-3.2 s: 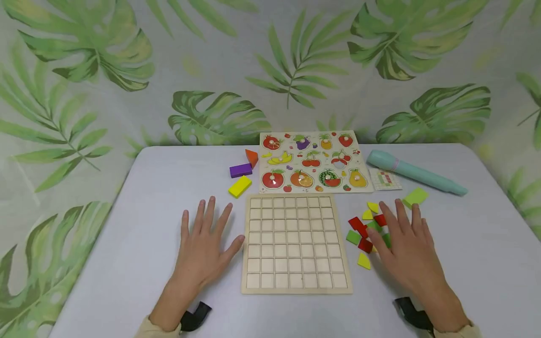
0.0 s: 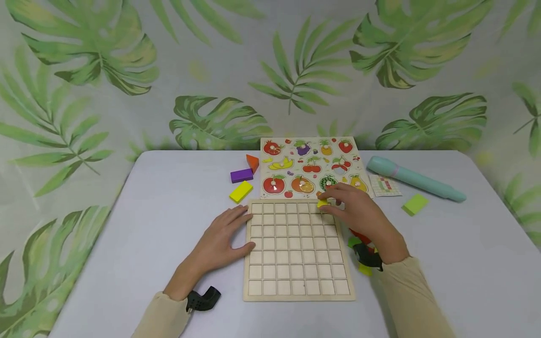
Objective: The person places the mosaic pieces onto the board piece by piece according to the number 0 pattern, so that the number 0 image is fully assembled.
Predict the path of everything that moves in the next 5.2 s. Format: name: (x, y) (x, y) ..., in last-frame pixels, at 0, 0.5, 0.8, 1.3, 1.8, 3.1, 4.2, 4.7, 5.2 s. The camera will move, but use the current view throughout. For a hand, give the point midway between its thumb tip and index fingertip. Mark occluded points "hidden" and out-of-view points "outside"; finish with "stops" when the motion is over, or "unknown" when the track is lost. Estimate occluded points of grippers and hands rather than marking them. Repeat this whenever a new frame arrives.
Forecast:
yellow quarter-circle tile: (322, 204) (295, 212) (285, 214) (279, 217) stops
red square tile: (382, 226) (382, 226) (382, 226) (382, 226) (382, 226) hidden (382, 225) (382, 223) (379, 215)
right hand: (323, 206) (297, 213) (285, 216) (279, 219) (282, 222) (339, 212) (383, 226) (382, 226) (378, 219)

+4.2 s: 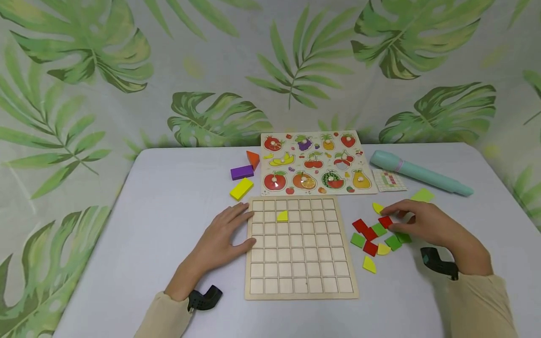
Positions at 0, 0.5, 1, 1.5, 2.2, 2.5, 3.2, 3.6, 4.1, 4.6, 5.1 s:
red square tile: (385, 222) (386, 220) (382, 212) (364, 204) (337, 203) (317, 207) (297, 213) stops
right hand: (387, 222) (386, 222) (382, 215) (365, 207) (338, 206) (319, 210) (298, 214) (294, 216) (298, 216) (328, 207) (357, 202)

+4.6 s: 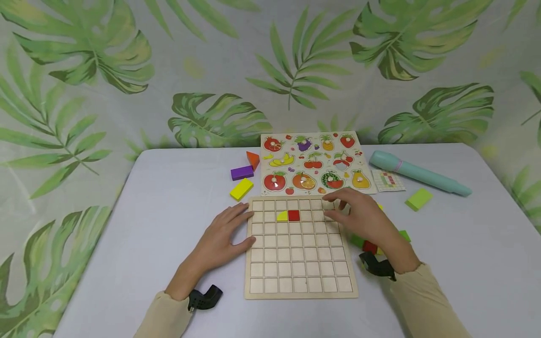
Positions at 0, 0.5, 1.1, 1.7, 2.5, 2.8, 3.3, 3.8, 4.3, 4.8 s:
yellow quarter-circle tile: hidden hidden (377, 206) (379, 203) (358, 208) (355, 208) (334, 211) (315, 214) (305, 215) (305, 215)
right hand: (327, 207) (357, 202) (375, 206) (384, 203) (356, 209) (353, 209) (333, 212) (314, 214) (305, 215) (306, 214)

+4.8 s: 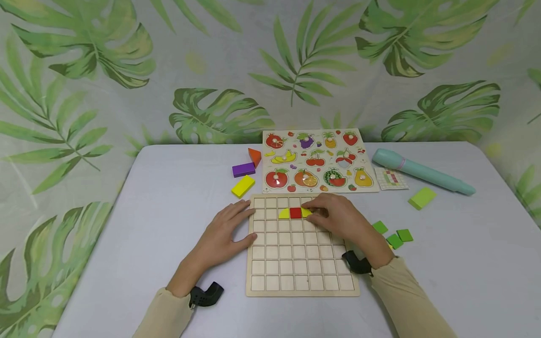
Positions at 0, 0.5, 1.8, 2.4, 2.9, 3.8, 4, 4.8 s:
red square tile: (361, 224) (361, 224) (361, 224) (360, 222) (361, 219) (334, 217) (327, 218) (310, 226)
right hand: (308, 213) (311, 215) (357, 213) (361, 223) (363, 220) (338, 219) (331, 220) (313, 228)

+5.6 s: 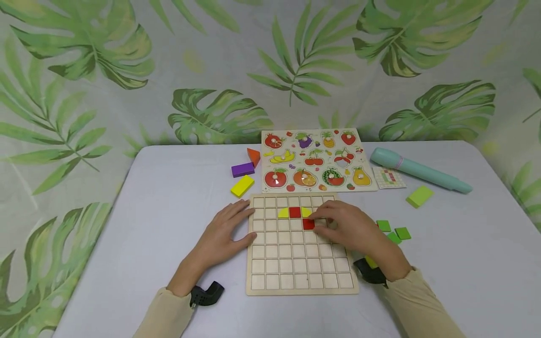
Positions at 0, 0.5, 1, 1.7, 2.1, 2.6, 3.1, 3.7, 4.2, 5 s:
red square tile: (374, 230) (374, 230) (374, 230) (373, 229) (372, 226) (364, 222) (349, 224) (323, 231) (312, 236) (310, 238)
right hand: (315, 226) (342, 216) (363, 218) (372, 227) (372, 227) (364, 223) (349, 226) (324, 233) (314, 238) (312, 239)

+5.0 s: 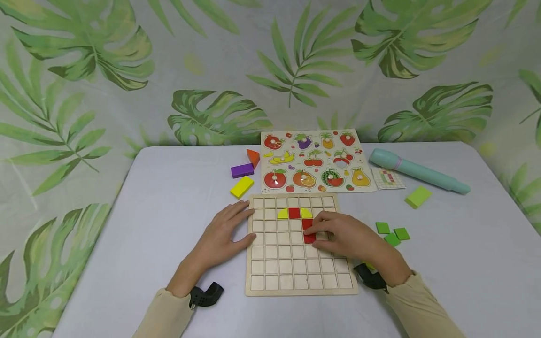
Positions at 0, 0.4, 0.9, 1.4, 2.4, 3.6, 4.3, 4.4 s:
red square tile: (369, 246) (369, 246) (369, 246) (369, 246) (368, 239) (324, 244) (311, 251) (311, 251)
right hand: (311, 240) (320, 235) (344, 233) (365, 237) (371, 239) (326, 245) (315, 255) (315, 255)

